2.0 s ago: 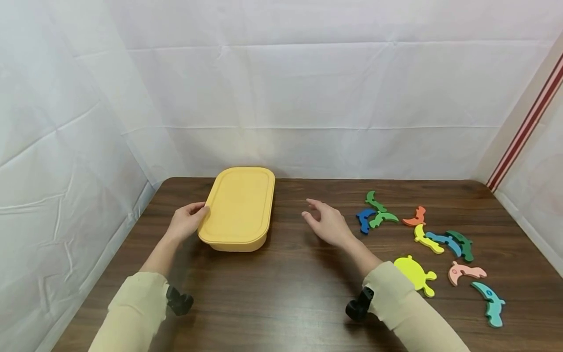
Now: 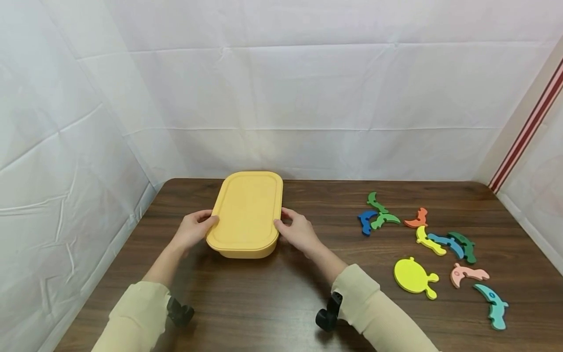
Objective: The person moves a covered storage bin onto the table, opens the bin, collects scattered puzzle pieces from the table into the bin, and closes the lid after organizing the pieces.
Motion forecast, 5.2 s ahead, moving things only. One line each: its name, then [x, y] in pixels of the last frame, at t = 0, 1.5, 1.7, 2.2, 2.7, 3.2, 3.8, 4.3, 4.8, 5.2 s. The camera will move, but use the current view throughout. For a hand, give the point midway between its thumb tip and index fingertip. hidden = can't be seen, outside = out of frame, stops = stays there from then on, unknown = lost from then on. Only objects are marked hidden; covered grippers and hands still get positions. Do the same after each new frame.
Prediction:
yellow plastic storage bin: [247, 220] [264, 223] [268, 223] [278, 223] [285, 224] [294, 225] [301, 226] [308, 226] [316, 228] [319, 229]
yellow plastic lid: [247, 210] [264, 213] [268, 213] [278, 213] [286, 214] [294, 215] [301, 216] [308, 217] [316, 218] [319, 219]
left hand: [216, 212] [232, 216] [236, 216] [245, 216] [252, 218] [260, 218] [267, 218] [273, 219] [280, 220] [283, 220]
right hand: [272, 212] [288, 215] [292, 214] [302, 214] [309, 216] [316, 217] [324, 218] [331, 219] [339, 221] [342, 222]

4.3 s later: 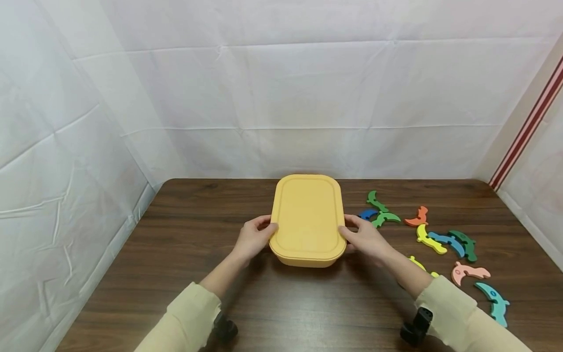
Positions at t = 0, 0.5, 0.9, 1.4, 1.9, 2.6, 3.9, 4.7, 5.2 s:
yellow plastic lid: [308, 216] [316, 217] [319, 219] [319, 219] [319, 219] [319, 219] [318, 219] [319, 217] [318, 214]
left hand: [273, 219] [280, 220] [283, 220] [282, 217] [286, 221] [298, 242] [297, 244] [297, 241] [297, 236]
right hand: [331, 218] [339, 220] [342, 221] [343, 217] [340, 220] [327, 239] [328, 250] [328, 247] [329, 241]

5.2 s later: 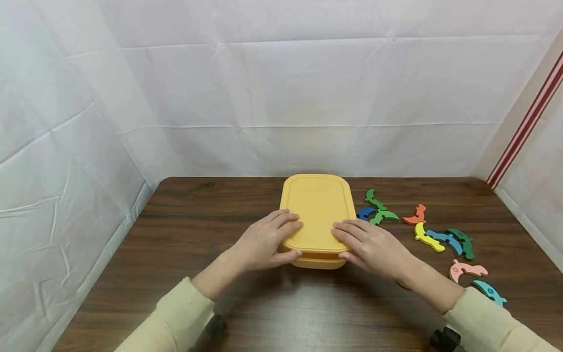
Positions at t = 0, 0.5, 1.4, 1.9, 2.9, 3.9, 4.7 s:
left hand: [296, 235] [292, 228] [277, 200] stops
right hand: [327, 239] [327, 237] [328, 233] [329, 233] [327, 239] [342, 206] [346, 201]

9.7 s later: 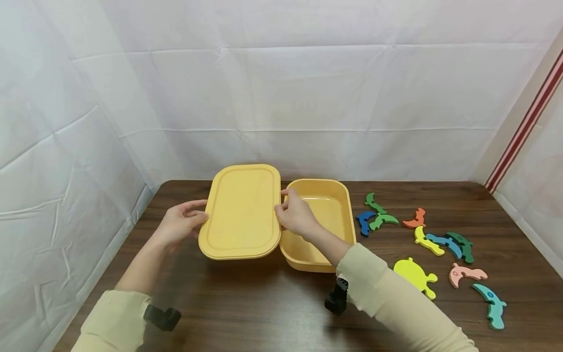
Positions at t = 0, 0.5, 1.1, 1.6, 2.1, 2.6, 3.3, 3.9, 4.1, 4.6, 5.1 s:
yellow plastic lid: [242, 211] [232, 215] [219, 220] [213, 229] [214, 238] [217, 243] [219, 246] stops
left hand: [207, 206] [198, 209] [186, 215] [181, 222] [183, 231] [187, 236] stops
right hand: [273, 198] [264, 200] [252, 206] [247, 217] [247, 226] [249, 232] [249, 235] [251, 236] [250, 237] [247, 239] [242, 240]

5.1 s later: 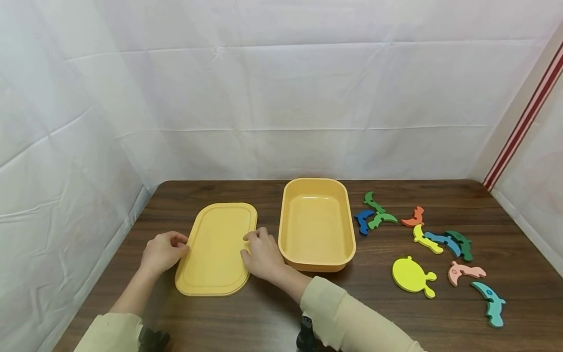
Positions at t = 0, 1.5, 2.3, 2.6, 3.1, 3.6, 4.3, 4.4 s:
left hand: [187, 241] [227, 218] [255, 209] [259, 208] [270, 212] [277, 216] stops
right hand: [240, 241] [257, 237] [287, 230] [298, 226] [319, 213] [337, 201] [350, 199] [350, 199]

